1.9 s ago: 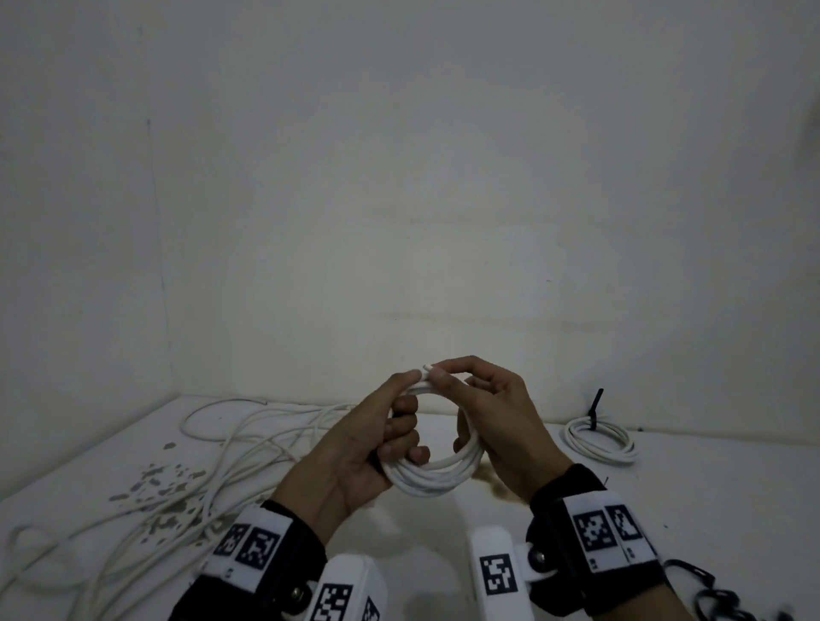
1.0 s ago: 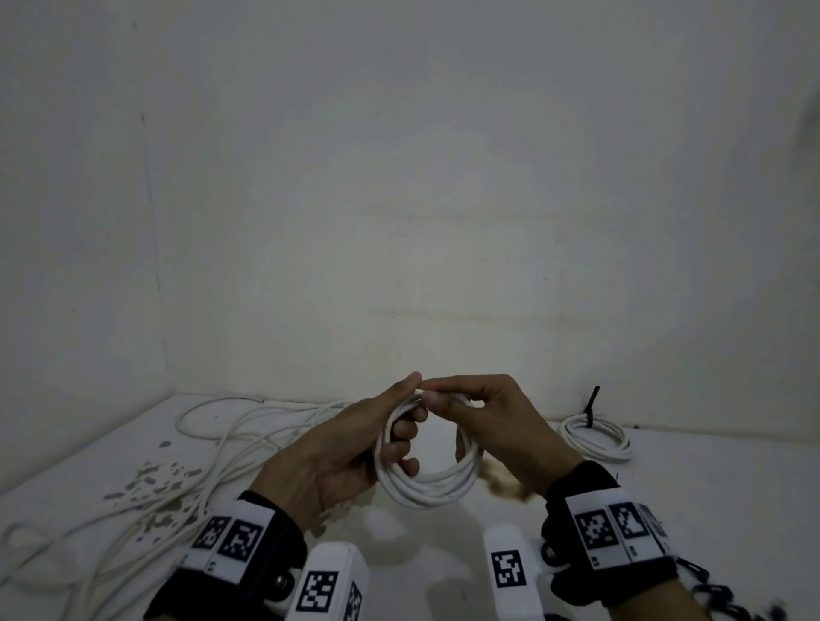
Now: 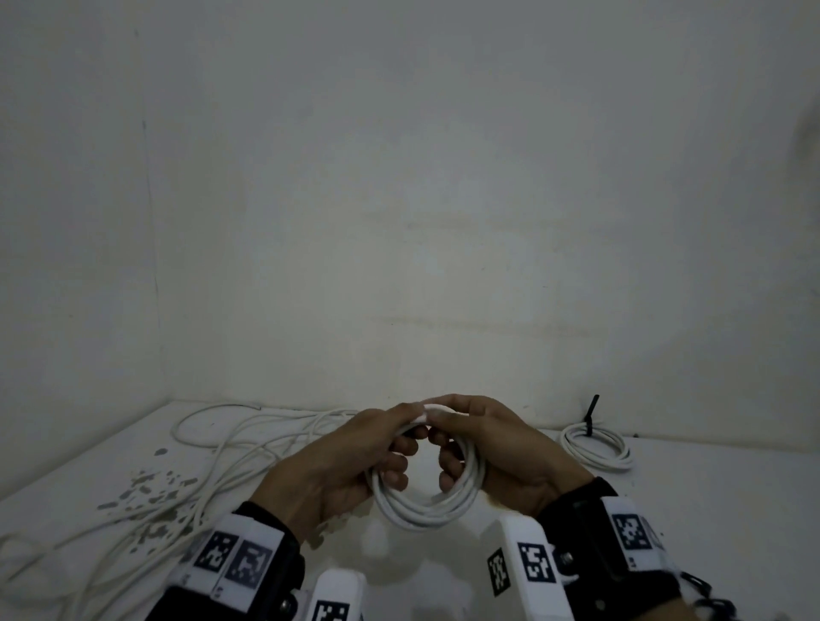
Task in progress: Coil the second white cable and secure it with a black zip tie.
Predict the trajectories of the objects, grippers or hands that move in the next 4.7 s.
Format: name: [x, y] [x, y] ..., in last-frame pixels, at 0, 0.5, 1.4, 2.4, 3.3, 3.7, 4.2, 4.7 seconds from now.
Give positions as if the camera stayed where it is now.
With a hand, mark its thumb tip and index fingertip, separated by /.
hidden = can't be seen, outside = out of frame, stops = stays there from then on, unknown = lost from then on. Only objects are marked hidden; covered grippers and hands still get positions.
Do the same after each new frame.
coiled white cable: [427, 505] [421, 502] [427, 491] [432, 500] [499, 526] [630, 541] [702, 562] [666, 545]
black zip tie: hidden hidden hidden hidden hidden outside [809, 607] [777, 478]
left hand: [427, 405]/[424, 433] [409, 377]/[435, 421] [422, 393]/[406, 428] [424, 395]/[409, 432] [480, 436]/[472, 469] [608, 453]/[601, 485] [671, 471]/[668, 504] [634, 459]/[630, 493]
right hand: [427, 410]/[410, 420] [427, 405]/[417, 409] [433, 391]/[429, 402] [447, 401]/[432, 407] [605, 484]/[615, 505] [797, 596]/outside [810, 616]/outside [798, 441]/[801, 471]

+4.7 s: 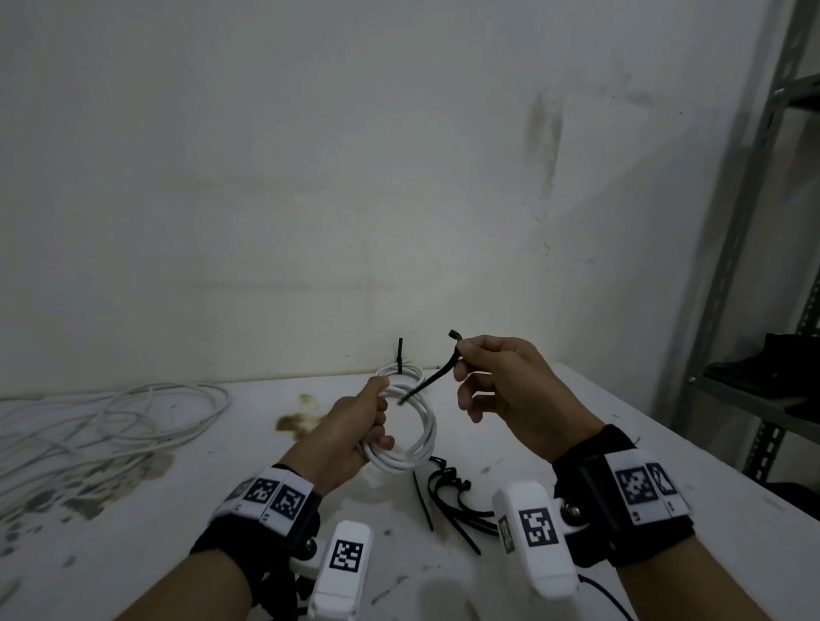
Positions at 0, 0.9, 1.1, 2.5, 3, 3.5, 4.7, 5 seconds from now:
coiled white cable: [404, 438] [259, 461] [222, 444] [206, 446] [208, 436] [212, 434] [208, 433] [216, 424]
black zip tie: [436, 373] [243, 376] [203, 357] [217, 384] [223, 370] [224, 375] stops
left hand: [389, 380]/[380, 406] [255, 368]/[276, 398] [214, 362]/[223, 380] [213, 370]/[229, 376] [224, 381]/[236, 387] [225, 389]/[232, 403] [217, 392]/[220, 411] [216, 399]/[206, 420]
right hand: [458, 347]/[454, 366] [270, 392]/[256, 388] [217, 383]/[217, 377] [225, 346]/[228, 331] [242, 355]/[230, 343] [247, 362]/[226, 365] [251, 361]/[236, 358] [262, 373]/[241, 368]

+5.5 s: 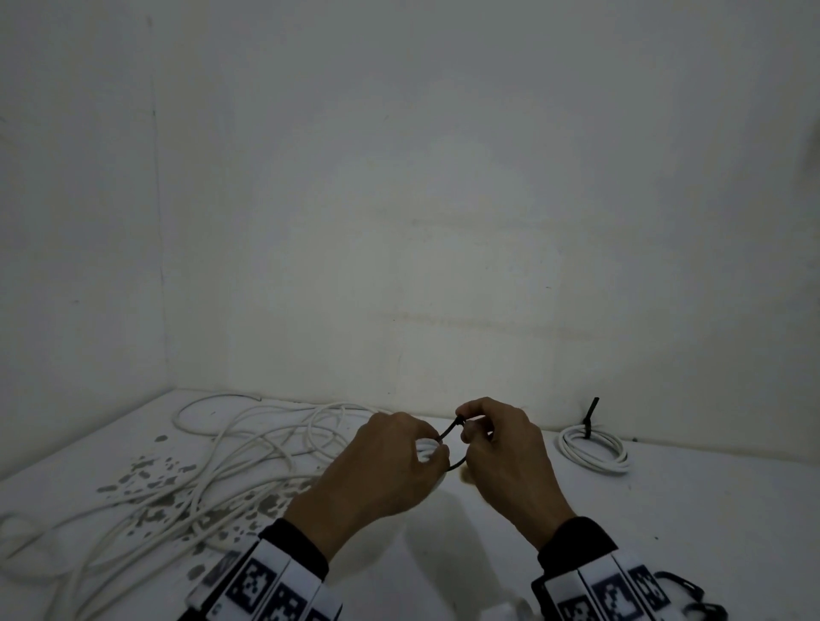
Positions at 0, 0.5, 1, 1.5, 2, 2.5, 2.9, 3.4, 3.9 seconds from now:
coiled white cable: [428, 449] [425, 495] [424, 508] [433, 502] [449, 501] [436, 489] [459, 489] [465, 492] [447, 498]
black zip tie: [452, 428] [446, 425] [453, 415] [460, 412] [459, 425] [450, 410] [479, 390] [478, 402] [456, 408]
left hand: [437, 446]/[406, 460] [448, 437]/[428, 467] [439, 412]/[454, 426] [442, 402]/[448, 438] [450, 402]/[463, 436] [444, 391]/[456, 421] [450, 389]/[467, 412] [457, 395]/[476, 420] [440, 383]/[448, 426]
right hand: [478, 425]/[455, 417] [457, 420]/[440, 407] [427, 444]/[437, 385] [430, 427]/[439, 405] [459, 378]/[452, 391] [445, 387]/[453, 403] [499, 336]/[502, 365] [496, 345]/[501, 373] [448, 370]/[456, 392]

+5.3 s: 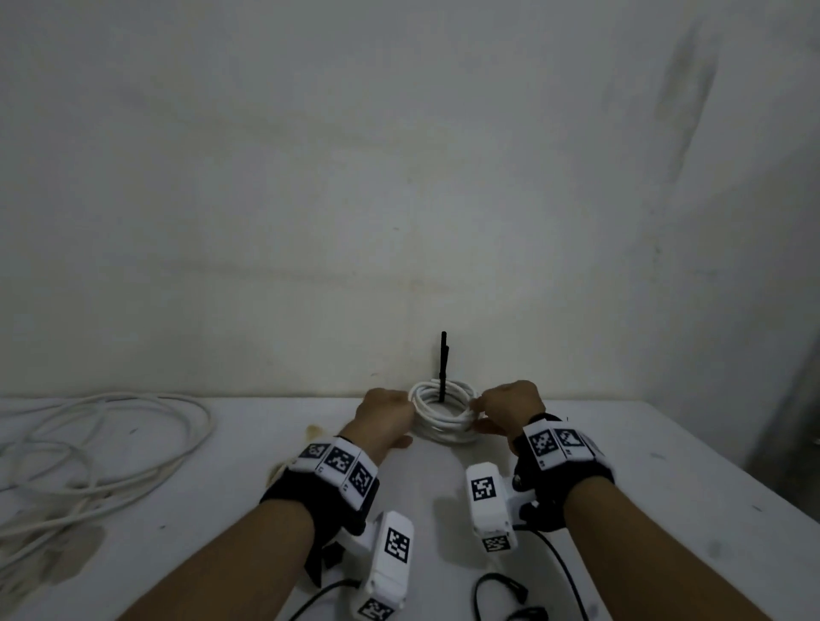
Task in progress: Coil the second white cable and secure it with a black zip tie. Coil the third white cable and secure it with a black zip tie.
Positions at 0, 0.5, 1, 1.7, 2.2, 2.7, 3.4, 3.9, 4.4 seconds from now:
black zip tie: [443, 368] [435, 384] stops
long loose white cable: [102, 455] [102, 455] [102, 455] [102, 455] [21, 297] [175, 155] [249, 131] [268, 107] [206, 363]
left hand: [412, 412]/[419, 406] [381, 409]/[381, 411] outside outside outside outside outside outside outside
right hand: [471, 409]/[479, 403] [488, 401]/[492, 413] [40, 532]/[85, 529] outside outside outside/[39, 42] outside/[211, 12] outside outside

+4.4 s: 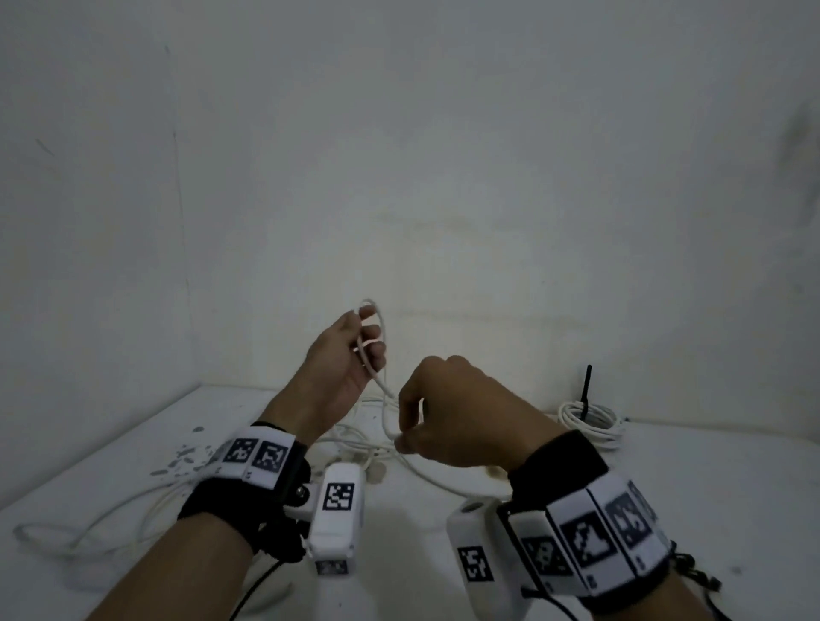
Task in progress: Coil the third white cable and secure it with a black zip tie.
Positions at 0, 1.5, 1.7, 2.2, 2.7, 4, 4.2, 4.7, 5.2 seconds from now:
long loose white cable: [382, 384] [440, 349] [436, 347] [435, 342] [461, 363] [366, 376] [349, 372] [329, 373] [334, 387]
left hand: [356, 314]/[377, 314] [396, 330]/[382, 380] [402, 330]/[394, 382] [395, 336]/[372, 378] [444, 357]/[407, 392] [322, 349]/[298, 380] [308, 349]/[282, 380] [280, 368]/[258, 397] [287, 373]/[267, 378]
right hand: [398, 433]/[406, 425] [473, 357]/[467, 368] [461, 346]/[441, 364] [440, 367]/[472, 356] [488, 386]/[481, 382] [472, 353]/[483, 365] [478, 347]/[486, 333] [472, 350]/[467, 342] [399, 425]/[430, 438]

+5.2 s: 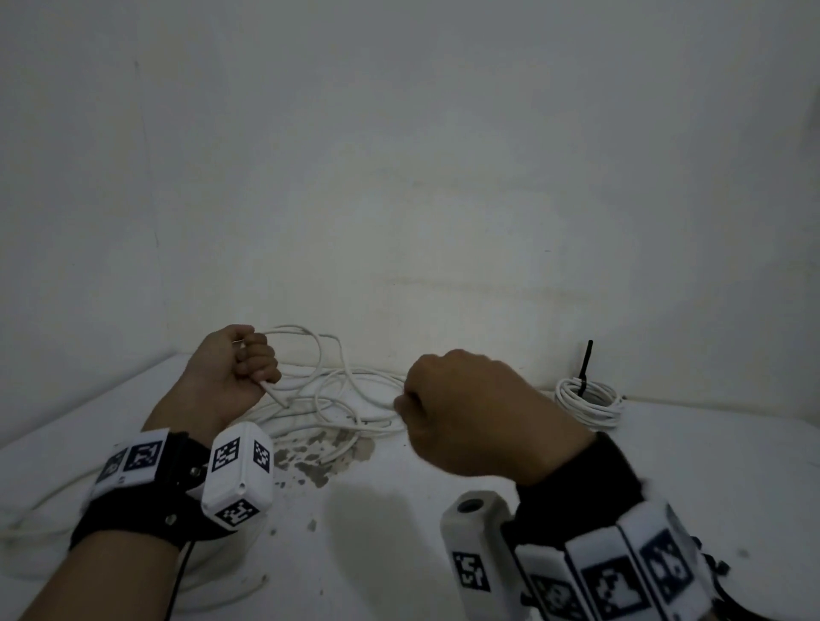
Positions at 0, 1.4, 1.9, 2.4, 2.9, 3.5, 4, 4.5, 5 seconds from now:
long loose white cable: [320, 359] [385, 368] [413, 370] [435, 374] [440, 378] [420, 368] [440, 382] [415, 347] [397, 356]
left hand: [264, 336]/[243, 342] [390, 325]/[394, 353] [409, 324]/[394, 357] [406, 305]/[380, 365] [431, 323]/[397, 371] [379, 317]/[347, 354] [399, 315]/[388, 370] [359, 297]/[361, 353] [364, 321]/[347, 354]
right hand: [393, 396]/[431, 411] [407, 321]/[415, 357] [433, 362]/[443, 377] [462, 297]/[452, 311] [482, 292]/[473, 308] [478, 351]/[491, 365] [467, 346]/[457, 344] [416, 401]/[418, 368] [415, 343]/[433, 393]

